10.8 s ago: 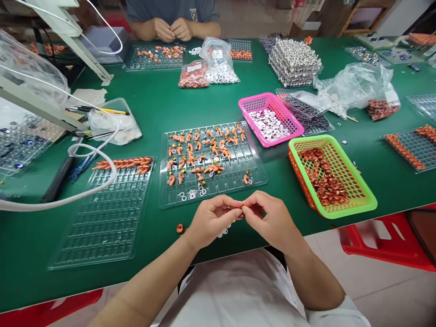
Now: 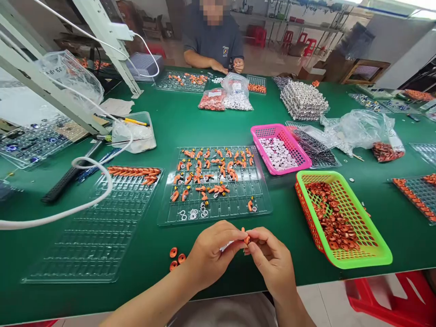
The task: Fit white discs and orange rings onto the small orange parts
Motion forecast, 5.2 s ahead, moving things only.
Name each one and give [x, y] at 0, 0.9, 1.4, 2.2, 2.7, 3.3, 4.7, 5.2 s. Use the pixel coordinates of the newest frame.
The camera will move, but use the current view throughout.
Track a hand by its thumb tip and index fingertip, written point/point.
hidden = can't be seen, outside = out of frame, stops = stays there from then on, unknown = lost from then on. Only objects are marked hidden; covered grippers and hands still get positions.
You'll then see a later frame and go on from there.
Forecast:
small orange plastic part: [246, 240] [248, 246] stops
left hand: [243, 242]/[252, 239] [240, 242]/[249, 243] [242, 244]/[251, 243] [242, 244]/[251, 244] [241, 243]/[250, 243] [240, 244]/[249, 245] [240, 245]/[251, 247] [239, 245]/[250, 249]
right hand: [250, 244]/[246, 238] [250, 245]/[245, 241] [250, 245]/[246, 240] [252, 245]/[245, 239] [251, 243]/[245, 239] [252, 244]/[247, 238] [251, 251]/[249, 241] [252, 252]/[249, 242]

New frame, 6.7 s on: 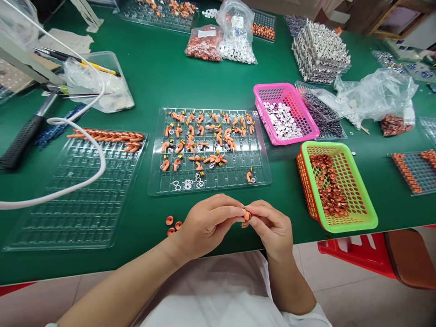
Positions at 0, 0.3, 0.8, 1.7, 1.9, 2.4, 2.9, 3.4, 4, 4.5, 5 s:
right hand: [250, 219]/[247, 211] [249, 220]/[247, 210] [250, 219]/[248, 211] [249, 223]/[248, 212] [250, 223]/[248, 214] [249, 222]/[246, 211] [250, 219]/[244, 214] [247, 217]/[243, 211] [245, 221]/[243, 208] [245, 220]/[237, 210] [246, 222]/[238, 211]

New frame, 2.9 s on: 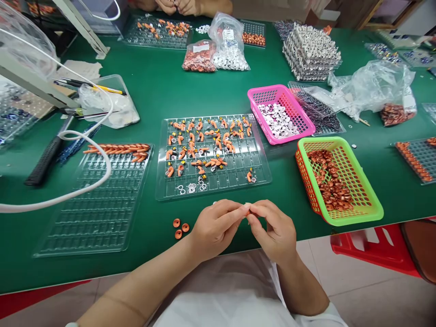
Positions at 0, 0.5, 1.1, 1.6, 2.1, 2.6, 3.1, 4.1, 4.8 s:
small orange plastic part: [247, 213] [245, 211] [244, 210] [246, 213] [246, 214] [250, 214] [247, 222] [244, 229] [245, 231]
left hand: [240, 216]/[253, 209] [240, 214]/[250, 209] [242, 212]/[248, 207] [241, 215]/[251, 210] [240, 217]/[251, 214] [241, 219]/[257, 213] [244, 225]/[252, 217] [245, 236]/[249, 223] [246, 236]/[250, 222]
right hand: [251, 216]/[245, 211] [249, 214]/[243, 208] [246, 218]/[243, 206] [246, 217]/[238, 208] [248, 219]/[238, 208] [253, 219]/[242, 212] [250, 227]/[242, 222] [249, 236]/[238, 231] [249, 237]/[239, 232]

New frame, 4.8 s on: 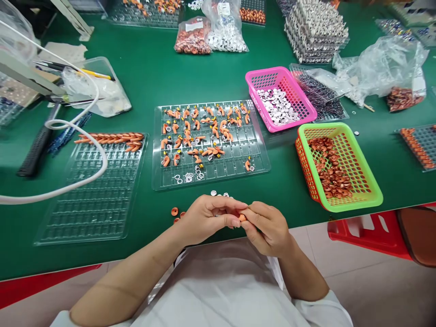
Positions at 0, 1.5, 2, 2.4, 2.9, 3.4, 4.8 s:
small orange plastic part: [242, 218] [241, 216] [241, 216] [240, 214] [238, 211] [238, 210] [236, 201]
left hand: [243, 222]/[247, 209] [240, 222]/[249, 207] [241, 221]/[250, 208] [239, 218]/[248, 207] [238, 216]/[247, 204] [237, 217]/[247, 202] [231, 205]/[239, 201]
right hand: [246, 223]/[236, 219] [245, 222]/[236, 219] [245, 223]/[236, 219] [245, 221]/[235, 217] [242, 217]/[232, 214] [243, 215]/[232, 213] [239, 209]/[230, 195]

